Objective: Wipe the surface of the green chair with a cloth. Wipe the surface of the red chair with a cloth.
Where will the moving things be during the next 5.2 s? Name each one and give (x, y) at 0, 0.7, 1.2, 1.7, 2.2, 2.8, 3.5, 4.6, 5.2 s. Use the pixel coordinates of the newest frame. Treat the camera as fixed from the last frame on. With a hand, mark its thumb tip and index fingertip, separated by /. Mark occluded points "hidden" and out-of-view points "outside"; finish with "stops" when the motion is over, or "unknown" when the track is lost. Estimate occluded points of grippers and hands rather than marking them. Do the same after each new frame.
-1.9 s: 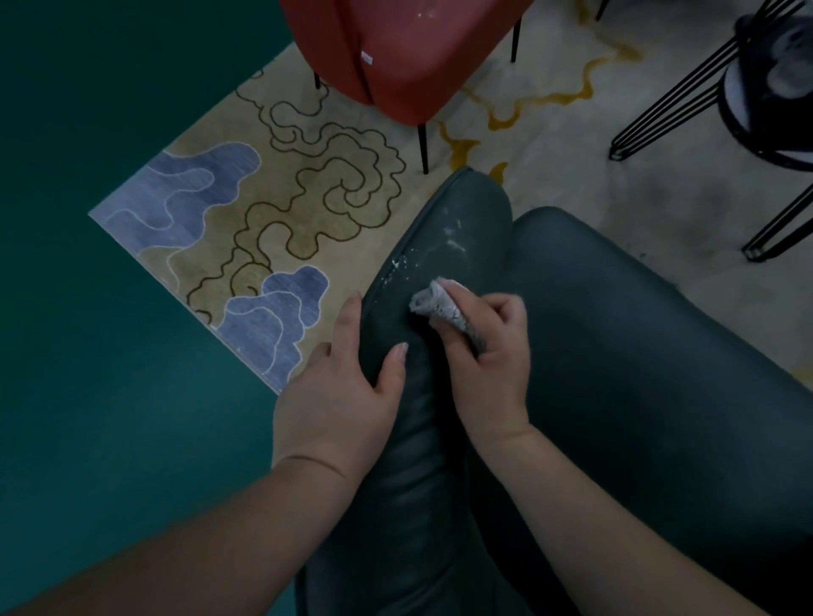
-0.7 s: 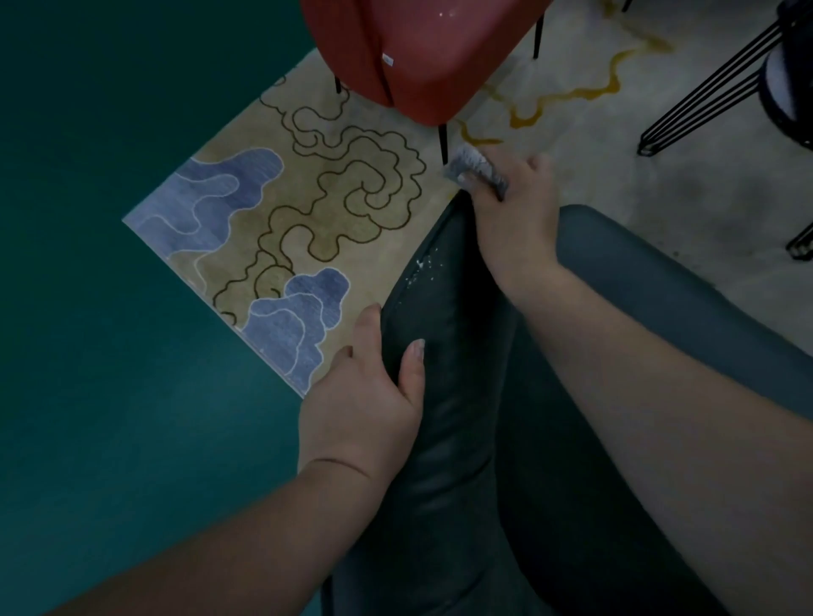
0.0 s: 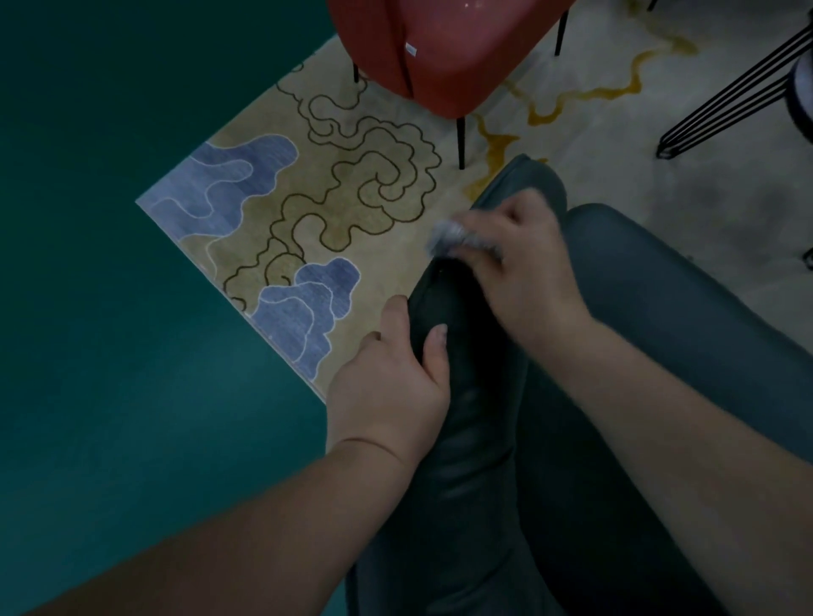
small grey cloth: (453, 238) (440, 274) (477, 217) (527, 175) (492, 345) (538, 263) (503, 529) (257, 369) (303, 110)
left hand: (438, 324)/(406, 292) (439, 323)/(408, 293) (440, 322)/(409, 294) (428, 320)/(411, 304) (429, 320)/(409, 299) (424, 319)/(406, 303) (428, 324)/(403, 315) outside (102, 183)/(129, 145)
right hand: (454, 243)/(453, 209) (442, 279)/(431, 256) (477, 219)/(468, 205) (519, 185)/(528, 160) (488, 363)/(496, 324) (529, 280)/(535, 250) (500, 545)/(495, 507) (238, 384)/(258, 351) (291, 117)/(298, 125)

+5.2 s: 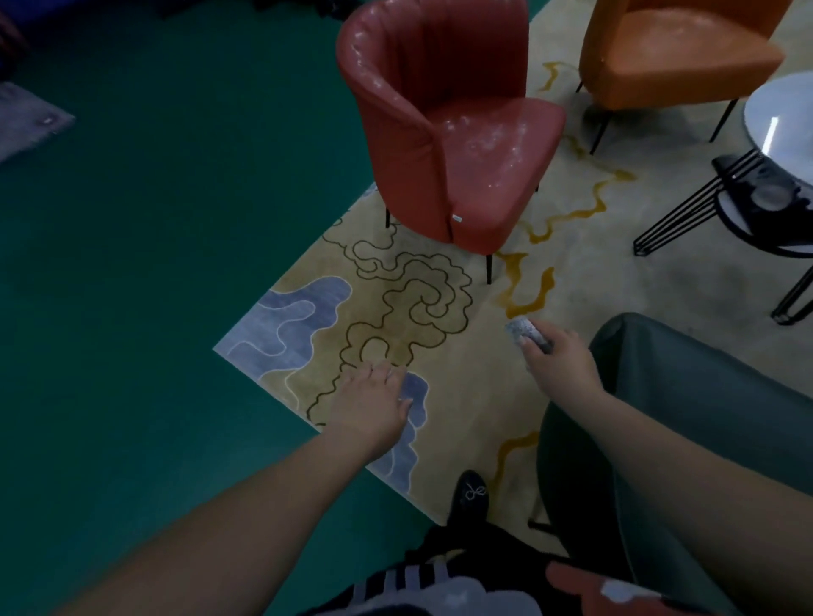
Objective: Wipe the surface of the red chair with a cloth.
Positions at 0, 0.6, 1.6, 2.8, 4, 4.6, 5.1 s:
small grey cloth: (526, 331) (527, 224) (598, 99) (521, 25) (442, 159) (442, 162) (441, 167)
left hand: (409, 389)/(402, 358) (430, 245)/(426, 223) (498, 105)/(485, 97) (476, 71)/(457, 75) (450, 181)/(433, 179) (461, 190)/(443, 189) (471, 195)/(453, 194)
right hand: (520, 337)/(520, 338) (524, 228)/(523, 227) (596, 99)/(594, 99) (523, 26)/(515, 23) (449, 158)/(436, 157) (446, 163)/(445, 162) (443, 165)/(437, 169)

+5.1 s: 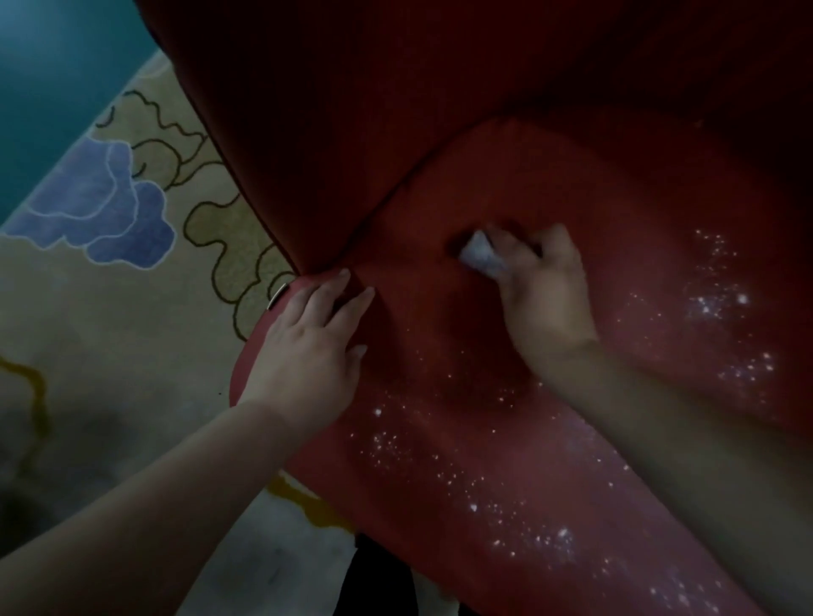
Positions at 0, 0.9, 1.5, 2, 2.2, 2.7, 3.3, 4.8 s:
small grey cloth: (483, 254) (445, 297) (364, 346) (341, 416) (395, 419) (438, 392) (385, 478) (543, 381)
left hand: (358, 348)/(362, 288) (329, 390)/(328, 328) (294, 426)/(295, 365) (297, 435)/(295, 370) (299, 435)/(294, 370) (306, 432)/(297, 369) (327, 435)/(316, 373) (426, 398)/(431, 336)
right hand: (487, 260)/(480, 241) (459, 310)/(446, 267) (380, 364)/(361, 329) (358, 426)/(329, 395) (413, 421)/(379, 396) (441, 400)/(437, 371) (391, 492)/(363, 466) (545, 397)/(537, 364)

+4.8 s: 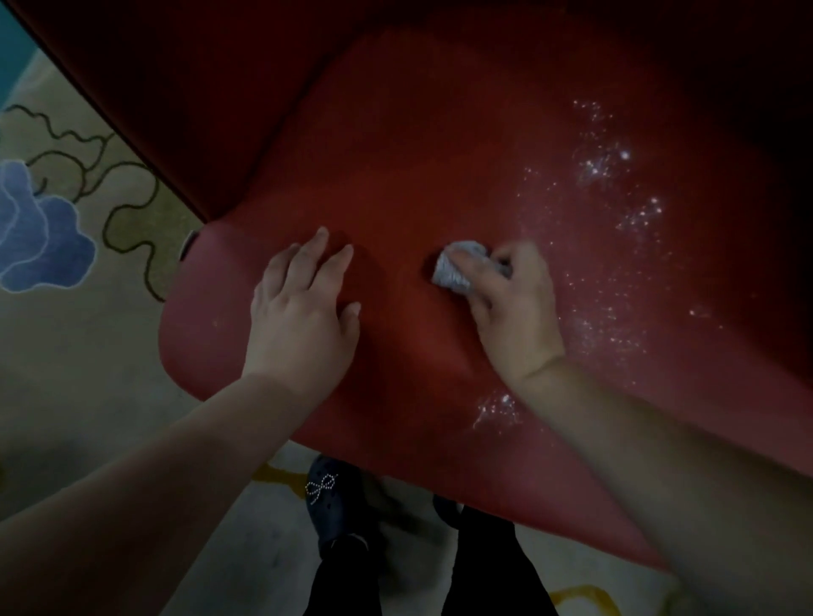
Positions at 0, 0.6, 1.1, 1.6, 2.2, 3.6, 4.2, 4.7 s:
small grey cloth: (460, 265) (531, 164) (552, 149) (557, 131) (558, 175) outside (571, 18) (666, 78)
left hand: (352, 305)/(343, 244) (408, 238)/(399, 178) (465, 186)/(449, 119) (492, 204)/(479, 106) (494, 204)/(480, 107) (484, 181)/(483, 89) (486, 181)/(482, 90) (568, 153)/(574, 92)
right hand: (465, 281)/(450, 250) (541, 163)/(541, 142) (564, 162)/(566, 119) (568, 138)/(565, 109) (571, 182)/(552, 153) outside (595, 25)/(571, 21) (686, 101)/(673, 70)

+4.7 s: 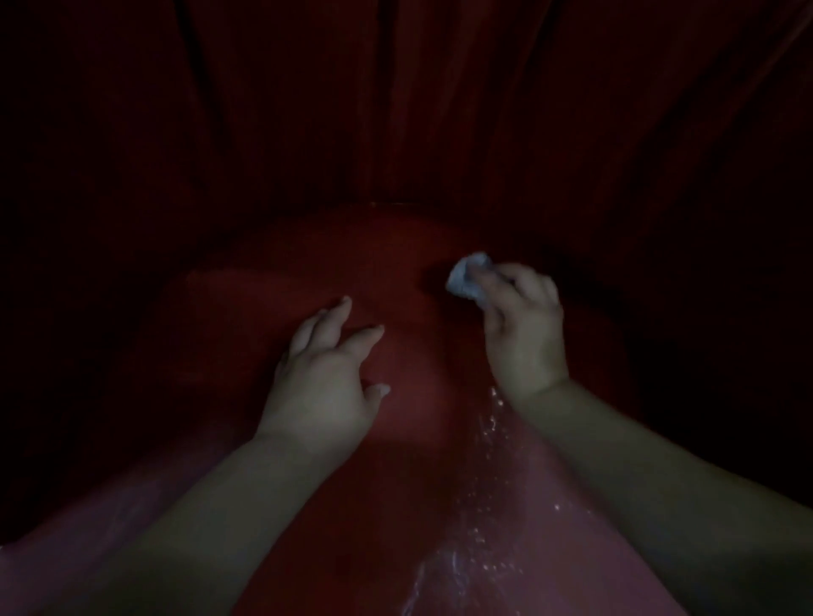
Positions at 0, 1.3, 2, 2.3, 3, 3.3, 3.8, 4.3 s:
small grey cloth: (469, 277) (482, 333) (441, 518) (503, 420) (519, 526) (598, 419) (632, 422) (663, 489)
left hand: (390, 379)/(384, 312) (382, 439)/(385, 376) (358, 508)/(364, 437) (329, 543)/(336, 467) (391, 501)/(399, 433) (422, 467)/(428, 403) (439, 478)/(440, 400) (439, 477)/(440, 400)
right hand: (491, 299)/(473, 268) (505, 354)/(483, 325) (468, 535)/(435, 514) (525, 448)/(508, 409) (548, 561)/(522, 526) (618, 450)/(602, 411) (635, 445)/(652, 410) (672, 520)/(696, 469)

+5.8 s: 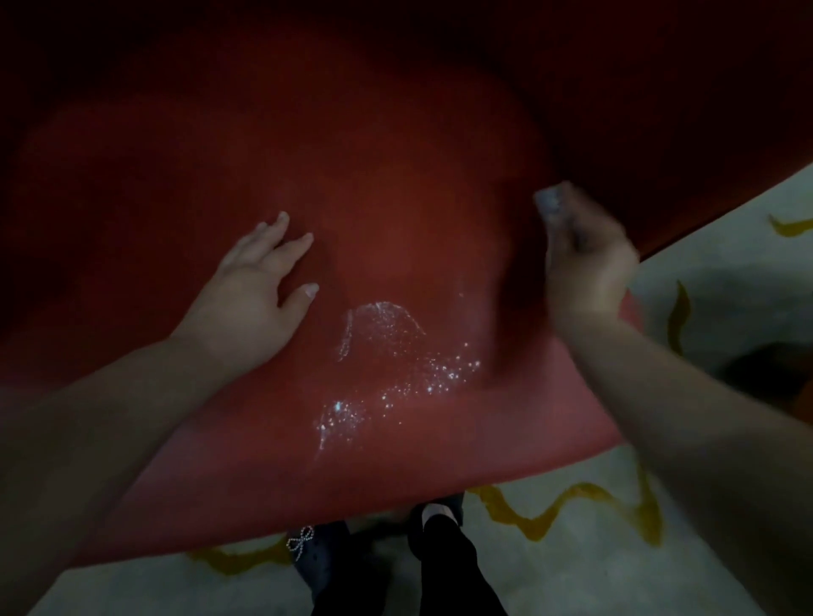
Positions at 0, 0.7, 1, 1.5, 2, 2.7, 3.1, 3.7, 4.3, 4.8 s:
small grey cloth: (553, 207) (451, 291) (421, 291) (366, 274) (317, 336) (342, 364) (343, 371) (296, 399) (253, 430) (377, 373)
left hand: (312, 283)/(308, 225) (273, 339)/(270, 275) (262, 356)/(258, 293) (228, 368)/(228, 306) (228, 393)/(218, 329) (215, 415)/(217, 356) (171, 455)/(175, 395) (189, 460)/(177, 397) (190, 464)/(177, 400) (207, 427)/(197, 377)
right hand: (546, 214)/(556, 198) (454, 319)/(451, 288) (429, 317)/(432, 284) (381, 297)/(376, 265) (347, 352)/(325, 323) (346, 389)/(340, 359) (347, 389)/(343, 357) (321, 421)/(297, 392) (266, 462)/(249, 431) (367, 369)/(372, 358)

